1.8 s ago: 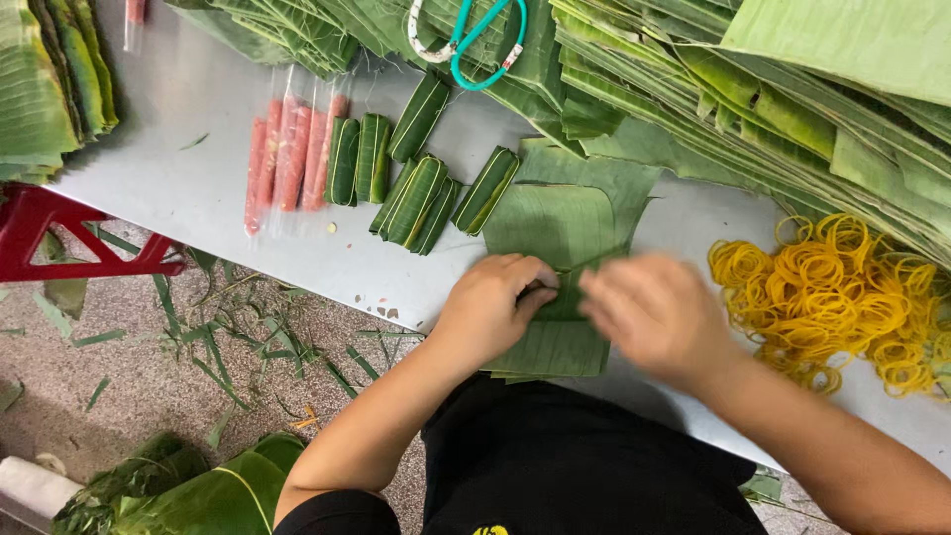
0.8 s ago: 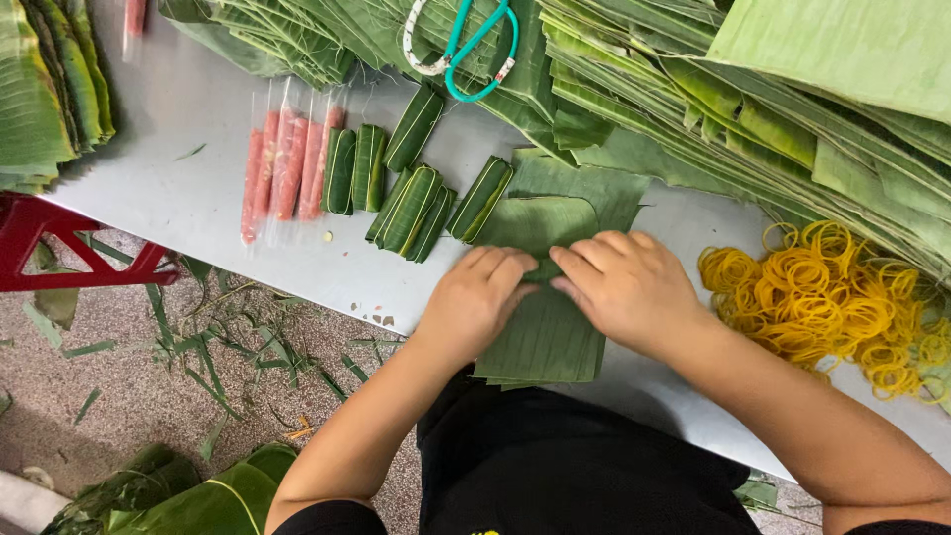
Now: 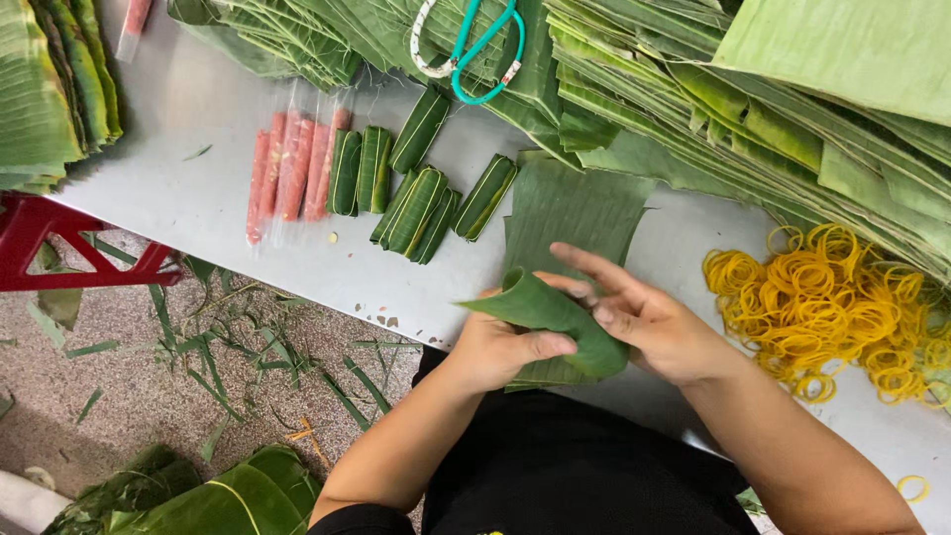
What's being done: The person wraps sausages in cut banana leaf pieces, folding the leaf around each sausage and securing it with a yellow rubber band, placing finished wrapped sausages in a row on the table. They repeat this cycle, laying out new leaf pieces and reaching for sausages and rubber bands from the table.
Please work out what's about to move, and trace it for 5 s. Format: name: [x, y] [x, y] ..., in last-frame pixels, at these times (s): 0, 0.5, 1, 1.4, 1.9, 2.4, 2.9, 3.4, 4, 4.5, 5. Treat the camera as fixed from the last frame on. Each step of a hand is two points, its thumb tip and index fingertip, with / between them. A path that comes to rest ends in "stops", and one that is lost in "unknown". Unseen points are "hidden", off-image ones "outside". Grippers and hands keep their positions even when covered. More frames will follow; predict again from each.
banana leaf parcel: [553, 318] [558, 317] [561, 314] [585, 374] [578, 359] [619, 341] [603, 393] [583, 358] [579, 360] [553, 298] [483, 263]
yellow rubber band: hidden hidden hidden hidden hidden hidden hidden hidden [614, 306] [558, 326] [553, 329]
left hand: [571, 344]/[572, 292] [567, 342]/[560, 262] [573, 374]/[556, 273] [563, 382]/[595, 312] [567, 379]/[598, 324] [572, 361]/[611, 333] [597, 442]/[588, 323] [575, 420]/[564, 294] [566, 428]/[575, 291] [576, 361]/[528, 246] [521, 315]/[495, 224]
right hand: [592, 316]/[567, 256] [568, 380]/[550, 309] [577, 364]/[557, 300] [576, 386]/[564, 357] [572, 406]/[564, 353] [627, 351]/[612, 337] [630, 339]/[612, 317] [771, 242]/[786, 253] [641, 319]/[642, 305] [597, 380]/[597, 375] [642, 409]/[611, 400]

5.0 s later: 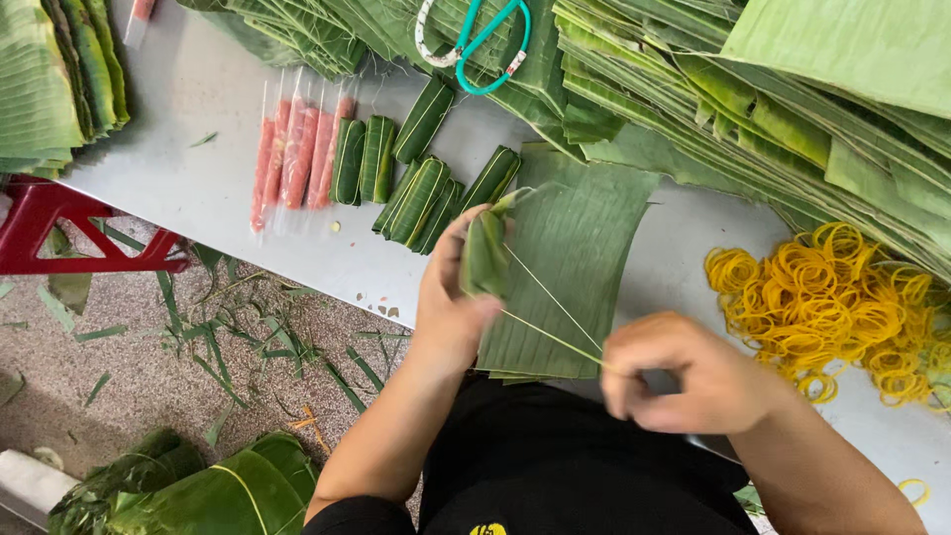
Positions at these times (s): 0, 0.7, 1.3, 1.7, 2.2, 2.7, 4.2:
banana leaf parcel: [484, 256] [563, 304] [501, 325] [379, 197] [384, 180] [389, 160] [389, 160]
banana leaf parcel: [490, 180] [490, 180] [490, 180] [464, 223] stops
banana leaf parcel: [423, 119] [423, 119] [423, 119] [423, 119] [437, 104] [344, 184] [348, 166]
left hand: [521, 309]/[497, 217] [574, 371]/[547, 251] [483, 377]/[491, 261] [355, 236]/[356, 166] [440, 131]/[415, 91] [340, 215]/[315, 192] [377, 283]/[356, 259]
right hand: [640, 405]/[610, 396] [582, 368]/[573, 312] [571, 290]/[559, 270] [478, 248]/[476, 165] [523, 259]/[517, 198] [536, 255]/[528, 218] [870, 175]/[865, 149]

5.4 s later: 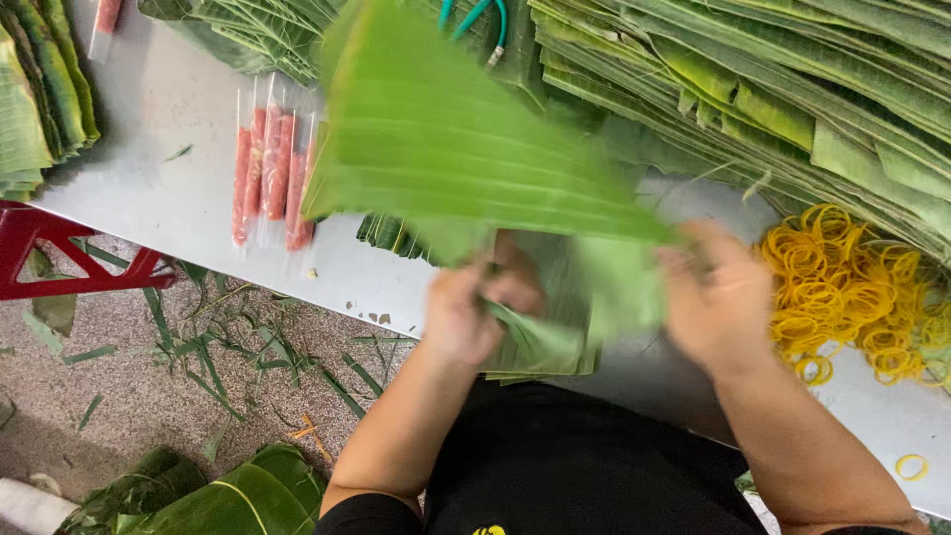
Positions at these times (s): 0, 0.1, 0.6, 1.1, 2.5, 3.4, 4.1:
light green banana leaf sheet: [468, 149] [588, 188] [463, 159] [114, 342] [578, 369] [564, 266] [560, 270]
pink sausage in plastic sleeve: [241, 184] [241, 184] [241, 184] [241, 184] [241, 184] [228, 193] [500, 308]
left hand: [472, 252]/[498, 250] [406, 238]/[431, 219] [517, 252]/[546, 255] [41, 365]/[28, 312] [570, 380]/[560, 364] [241, 175]/[228, 162] [481, 311]/[483, 288]
right hand: [665, 248]/[667, 231] [729, 214]/[721, 200] [584, 302]/[604, 303] outside/[898, 223] [591, 348]/[598, 333] [575, 344]/[537, 309] [570, 335]/[551, 294]

